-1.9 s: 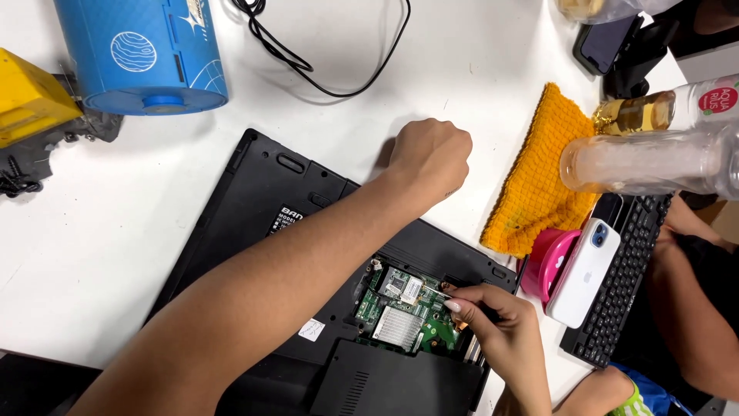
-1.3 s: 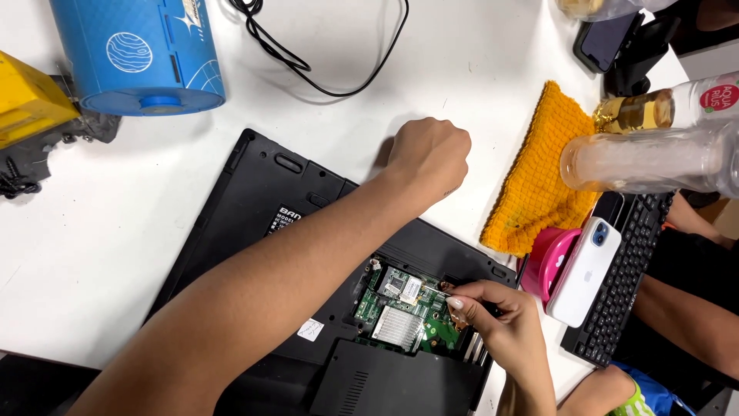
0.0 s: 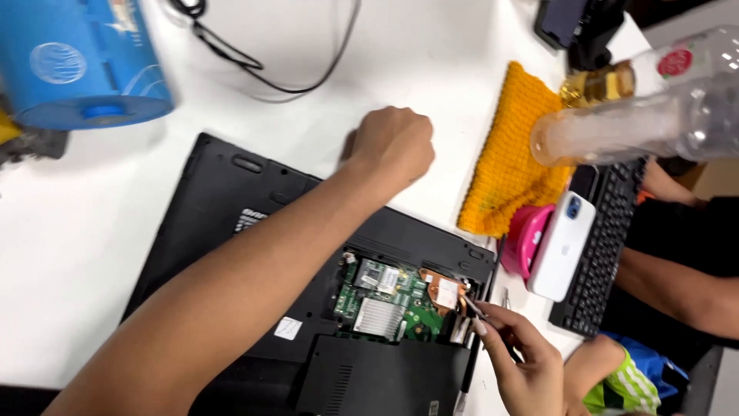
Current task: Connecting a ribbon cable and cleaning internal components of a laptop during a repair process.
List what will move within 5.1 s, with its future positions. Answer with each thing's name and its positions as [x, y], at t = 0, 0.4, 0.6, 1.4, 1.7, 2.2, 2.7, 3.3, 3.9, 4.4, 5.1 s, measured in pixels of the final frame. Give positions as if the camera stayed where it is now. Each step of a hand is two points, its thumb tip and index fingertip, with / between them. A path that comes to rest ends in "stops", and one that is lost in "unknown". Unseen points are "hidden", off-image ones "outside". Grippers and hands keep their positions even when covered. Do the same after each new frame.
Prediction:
black metal tweezers: [487, 322] [501, 359] [487, 354] stops
black paintbrush with orange bristles: [479, 329] [479, 329] [479, 329] [505, 376] [518, 352] [514, 353] [514, 351] [522, 338] [524, 351] [520, 352] [491, 354]
left hand: [408, 147]/[409, 154] [413, 140]/[396, 158] [412, 140]/[395, 156] [405, 156]/[402, 169] [396, 168]/[405, 173] [395, 170]/[406, 172] [393, 173]/[406, 170] [392, 171]/[406, 171] [393, 173]/[407, 168] [393, 172]/[406, 170] [415, 142]/[396, 160]
right hand: [479, 326]/[480, 309] [491, 355]/[498, 348] [493, 354]/[495, 347] [469, 345]/[473, 341] [489, 329]/[486, 330] [487, 331]/[484, 338] [489, 326]/[484, 335] [486, 317]/[481, 324] [475, 325]/[480, 337] [483, 332]/[483, 341] [481, 376]/[483, 398]

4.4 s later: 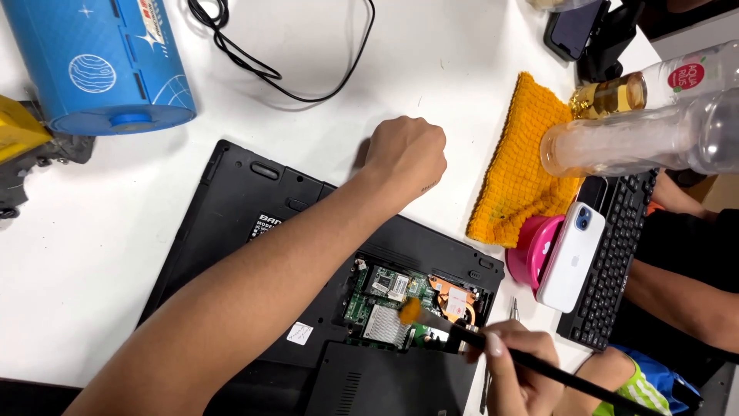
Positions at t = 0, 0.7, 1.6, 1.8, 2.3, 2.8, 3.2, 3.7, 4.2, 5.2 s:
black metal tweezers: [486, 376] [486, 376] [486, 376] [499, 371] [495, 359] [491, 343] [486, 325] [475, 330] [471, 296] [462, 302]
black paintbrush with orange bristles: [531, 362] [499, 364] [470, 353] [470, 353] hidden hidden hidden hidden hidden hidden
left hand: [404, 179]/[417, 177] [427, 150]/[408, 167] [421, 149]/[403, 165] [431, 151]/[408, 158] [435, 153]/[422, 153] [432, 155]/[417, 161] [410, 165]/[409, 180] [404, 172]/[413, 174] stops
right hand: [493, 340]/[493, 349] [489, 386]/[490, 409] [492, 384]/[493, 379] [481, 381]/[487, 378] unknown

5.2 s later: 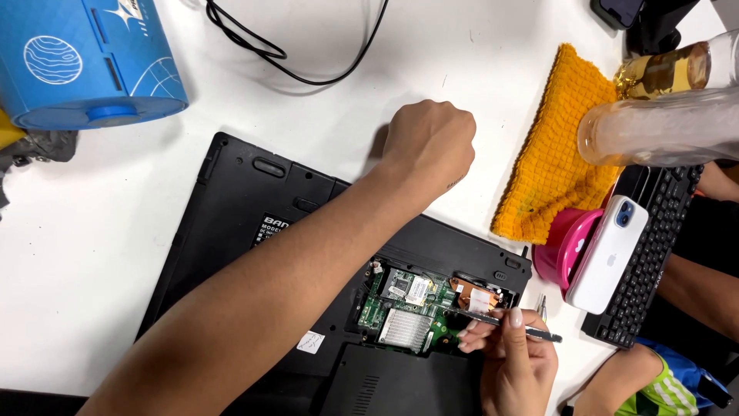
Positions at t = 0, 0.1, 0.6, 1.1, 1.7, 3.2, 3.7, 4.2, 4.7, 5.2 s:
black metal tweezers: [499, 322] [499, 325] [494, 321] [494, 321] [502, 332] [494, 319] [497, 325] [523, 331] [507, 334] [463, 329]
right hand: [516, 314]/[496, 318] [515, 317]/[496, 322] [511, 315]/[493, 318] [510, 314]/[493, 317] [507, 324]/[499, 329] [498, 311]/[493, 321] [506, 315]/[500, 329] [546, 369]/[537, 347] [499, 352]/[511, 336] [460, 333]/[454, 306]

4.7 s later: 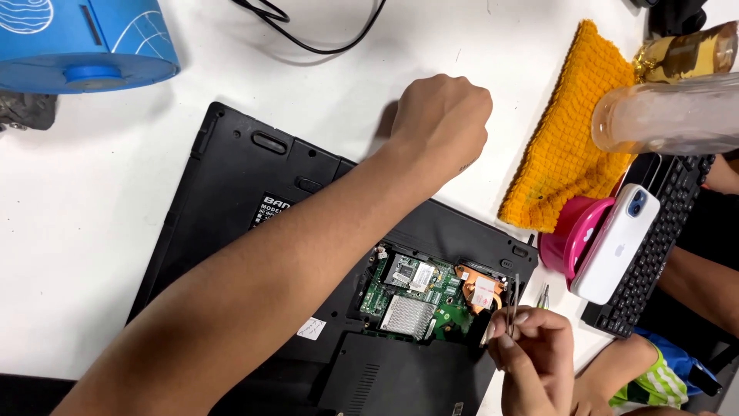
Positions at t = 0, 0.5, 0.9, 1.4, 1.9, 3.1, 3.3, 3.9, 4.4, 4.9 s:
black metal tweezers: [512, 320] [467, 314] [462, 313] [462, 314] [462, 316] [459, 313] [459, 313] [458, 314] [459, 314] [474, 306]
right hand: [502, 337]/[515, 322] [464, 318]/[459, 290] [466, 316]/[452, 292] [471, 318]/[451, 295] [463, 321]/[451, 298] [462, 312]/[448, 293] [464, 312]/[448, 296] [475, 315]/[447, 295] [476, 317]/[447, 295] [470, 312]/[462, 289]

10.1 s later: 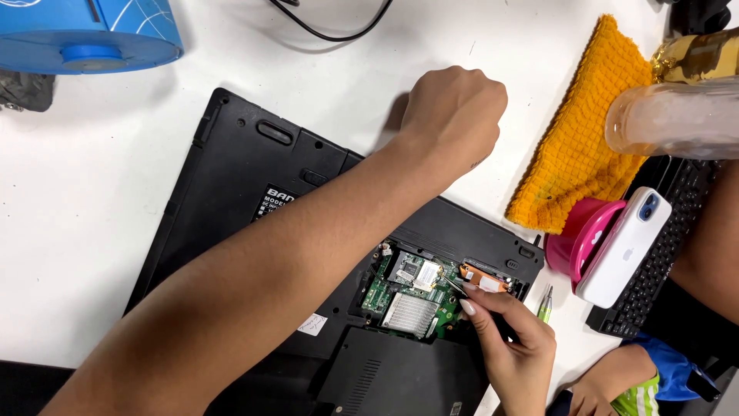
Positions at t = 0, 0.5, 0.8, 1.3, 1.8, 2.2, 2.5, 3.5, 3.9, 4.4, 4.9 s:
black metal tweezers: [483, 309] [489, 312] [487, 311] [489, 314] [476, 330] [459, 335] [449, 323] stops
right hand: [467, 307]/[468, 296] [473, 309]/[472, 295] [470, 309]/[470, 299] [473, 313]/[477, 300] [469, 337]/[472, 319] [447, 341]/[457, 326] [437, 339]/[449, 320] [437, 333]/[449, 319] stops

